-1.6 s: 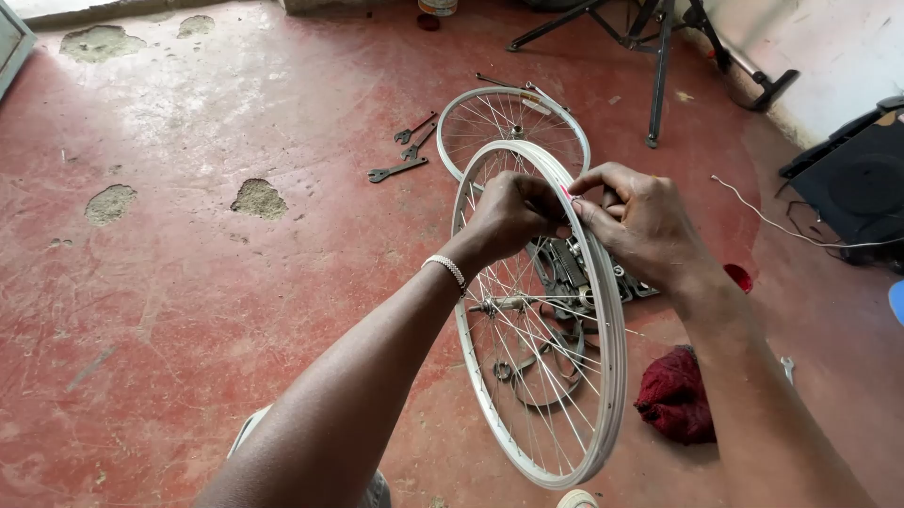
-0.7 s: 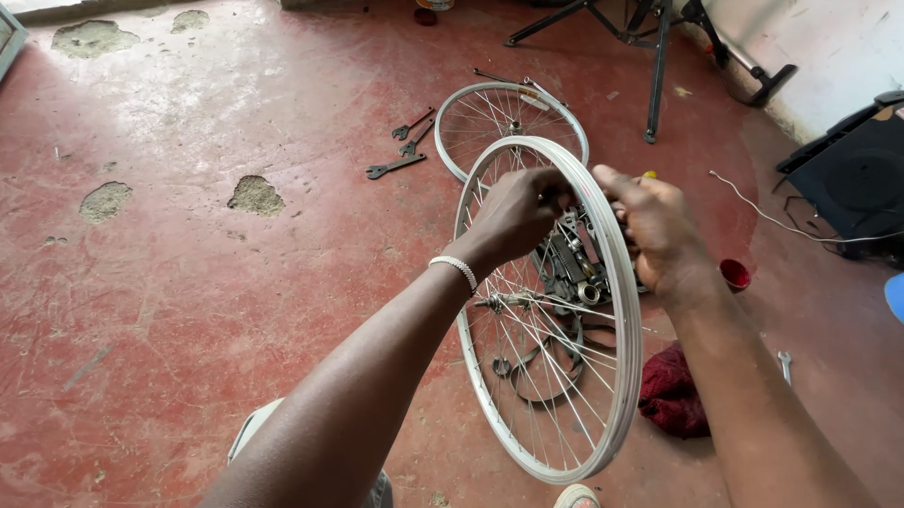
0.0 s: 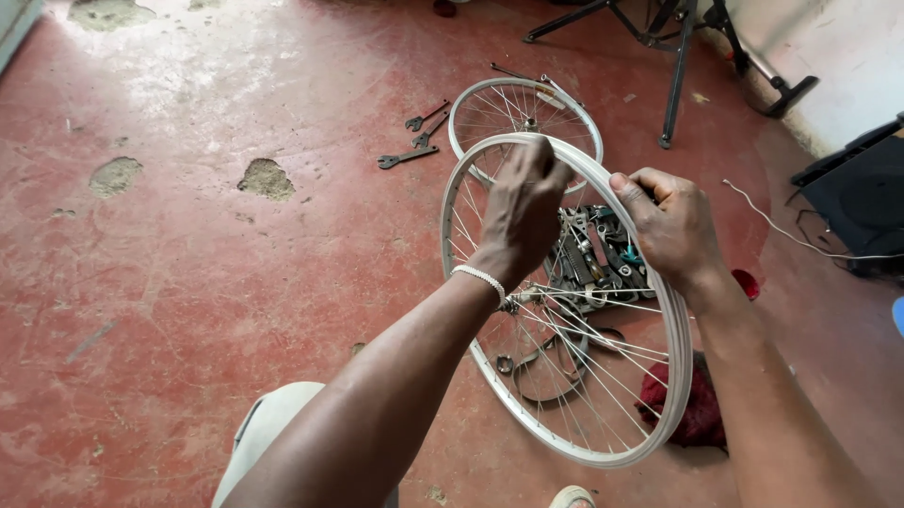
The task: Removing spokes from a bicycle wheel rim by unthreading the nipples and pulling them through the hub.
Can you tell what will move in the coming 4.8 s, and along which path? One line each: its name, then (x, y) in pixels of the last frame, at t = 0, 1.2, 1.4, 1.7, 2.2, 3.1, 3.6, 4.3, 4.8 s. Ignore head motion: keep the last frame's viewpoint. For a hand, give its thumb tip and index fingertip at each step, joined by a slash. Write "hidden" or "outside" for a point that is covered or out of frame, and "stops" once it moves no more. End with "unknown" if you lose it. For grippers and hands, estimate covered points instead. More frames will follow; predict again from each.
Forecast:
left hand: (541, 189)/(561, 179) (602, 192)/(609, 186) (594, 197)/(591, 191) (590, 201)/(598, 202) (589, 202)/(594, 195) (599, 200)/(606, 209) (596, 202)/(592, 200) (583, 201)/(580, 201) (591, 201)/(595, 200)
right hand: (612, 180)/(612, 203) (620, 179)/(620, 207) (609, 184)/(607, 214) (614, 189)/(602, 224) (615, 188)/(604, 232) (613, 186)/(599, 218) stops

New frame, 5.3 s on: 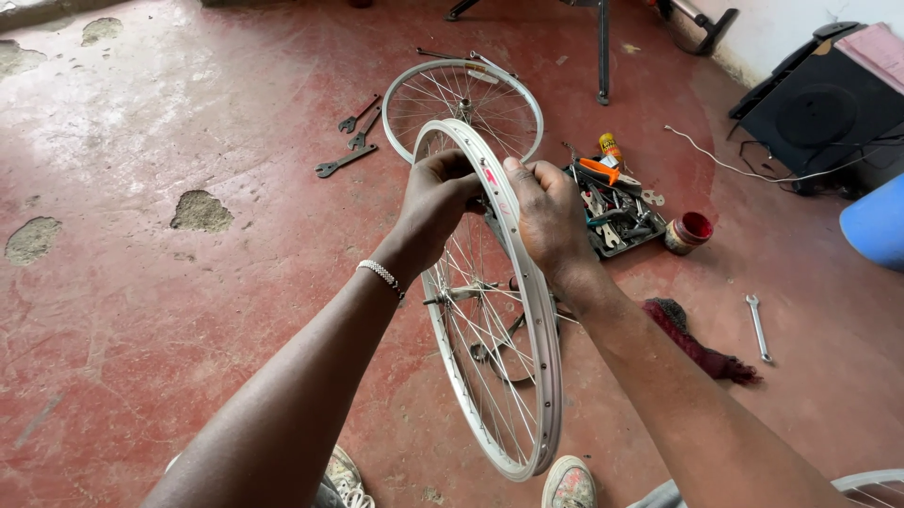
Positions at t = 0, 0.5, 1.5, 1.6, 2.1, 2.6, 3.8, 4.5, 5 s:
left hand: (499, 173)/(491, 173) (491, 172)/(488, 171) (493, 172)/(487, 169) (496, 170)/(484, 171) (507, 172)/(515, 173) (488, 165)/(488, 147) (495, 174)/(506, 174) (506, 185)/(515, 180) (501, 177)/(493, 178)
right hand: (509, 162)/(506, 196) (504, 160)/(503, 205) (505, 153)/(493, 149) (495, 164)/(488, 157) (505, 147)/(508, 145) (496, 158)/(492, 154) (510, 149)/(519, 165) (519, 167)/(510, 163) (501, 168)/(494, 166)

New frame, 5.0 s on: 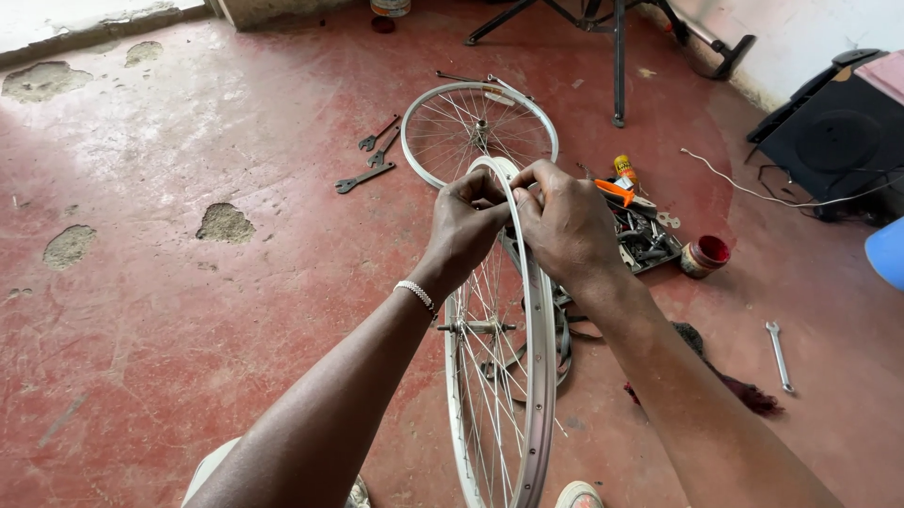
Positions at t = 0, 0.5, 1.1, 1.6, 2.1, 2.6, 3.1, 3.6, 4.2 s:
left hand: (520, 204)/(512, 205) (512, 211)/(525, 205) (515, 209)/(515, 202) (513, 210)/(503, 202) (513, 209)/(521, 209) (522, 213)/(512, 211) (526, 209)/(530, 205) stops
right hand: (520, 197)/(514, 194) (521, 195)/(515, 191) (523, 190)/(515, 185) (514, 197)/(506, 190) (529, 185)/(514, 185) (519, 198)/(513, 198) (538, 187)/(523, 187) (536, 197)/(540, 200) (538, 200)/(544, 195)

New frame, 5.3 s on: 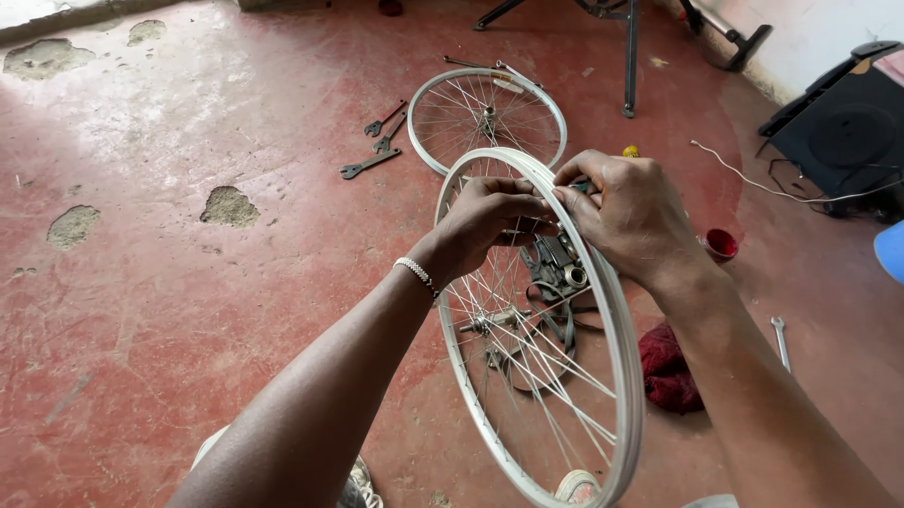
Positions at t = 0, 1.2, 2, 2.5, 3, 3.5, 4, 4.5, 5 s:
silver spoked bicycle wheel with red sticker: (531, 327) (522, 331) (527, 333) (521, 334) (521, 334) (531, 337) (514, 335) (492, 335) (467, 337)
left hand: (545, 207)/(542, 203) (542, 174)/(539, 210) (540, 171)/(534, 208) (533, 178)/(532, 209) (538, 178)/(531, 210) (542, 180)/(539, 214) (544, 180)/(532, 212) (545, 182)/(527, 205) (545, 187)/(531, 209)
right hand: (564, 193)/(558, 181) (547, 211)/(535, 197) (550, 214)/(534, 203) (546, 214)/(538, 195) (551, 218)/(544, 207) (557, 222)/(547, 212) (546, 217)/(539, 213) (547, 212)/(538, 206) (546, 225)/(540, 217)

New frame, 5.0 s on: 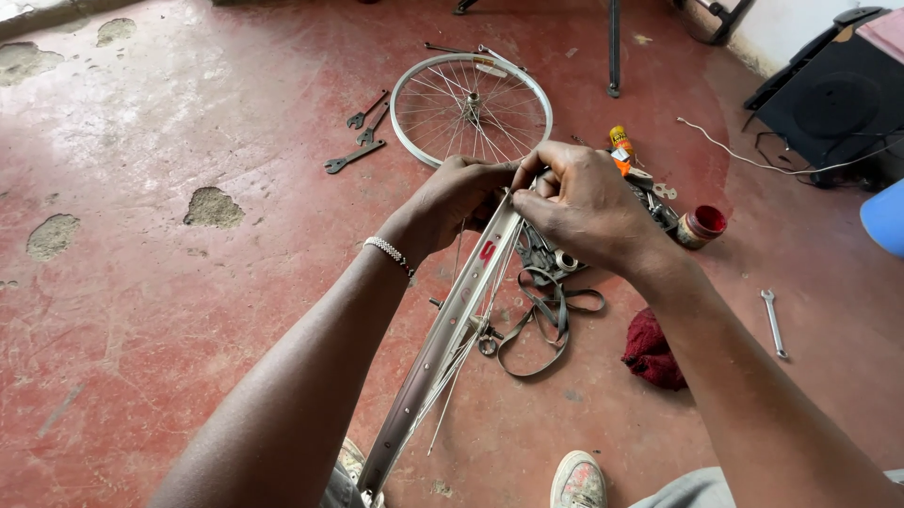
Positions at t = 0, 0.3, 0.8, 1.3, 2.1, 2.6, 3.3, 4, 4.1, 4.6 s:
silver spoked bicycle wheel with red sticker: (452, 325) (452, 323) (456, 324) (457, 324) (477, 318) (481, 317) (500, 315) (539, 314) (535, 311) (530, 309)
left hand: (525, 168)/(513, 191) (522, 169)/(511, 192) (530, 173)/(518, 193) (535, 165)/(529, 188) (534, 184)/(544, 182) (518, 196)/(522, 204) (541, 227)/(515, 267) (530, 197)/(524, 197) (521, 181)/(513, 169) (524, 175)/(515, 162)
right hand: (524, 206)/(518, 198) (524, 201)/(523, 204) (532, 202)/(536, 207) (561, 149)/(552, 161) (540, 176)/(546, 211) (545, 170)/(554, 210) (581, 162)/(584, 192) (564, 168)/(588, 211) (563, 168)/(585, 212) (549, 155)/(572, 197)

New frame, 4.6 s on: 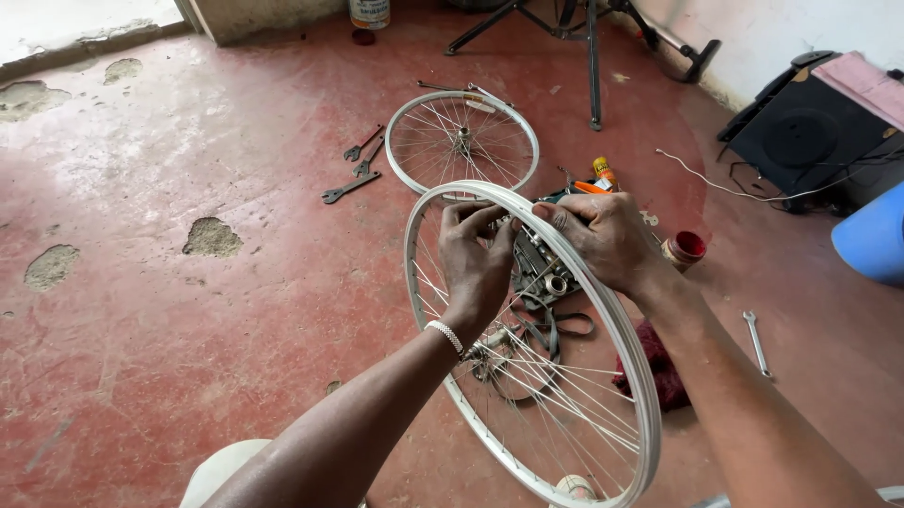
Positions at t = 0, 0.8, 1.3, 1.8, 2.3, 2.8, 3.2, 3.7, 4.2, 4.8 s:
silver spoked bicycle wheel with red sticker: (525, 347) (518, 352) (518, 351) (515, 349) (512, 349) (504, 345) (504, 346) (507, 346) (512, 347) (515, 348)
left hand: (517, 221)/(508, 209) (507, 229)/(509, 219) (511, 216)/(506, 224) (507, 224)/(514, 217) (512, 213)/(499, 219) (512, 213)/(501, 222) (504, 256)/(507, 236) (518, 285)/(512, 266) (518, 238)/(520, 224) (518, 226)/(522, 221)
right hand: (539, 205)/(561, 243) (523, 205)/(543, 245) (522, 202)/(537, 243) (524, 197)/(528, 222) (516, 208)/(506, 206) (513, 210)/(505, 201) (521, 209)/(522, 203) (530, 207)/(530, 202) (543, 219)/(543, 209) (531, 213)/(521, 195)

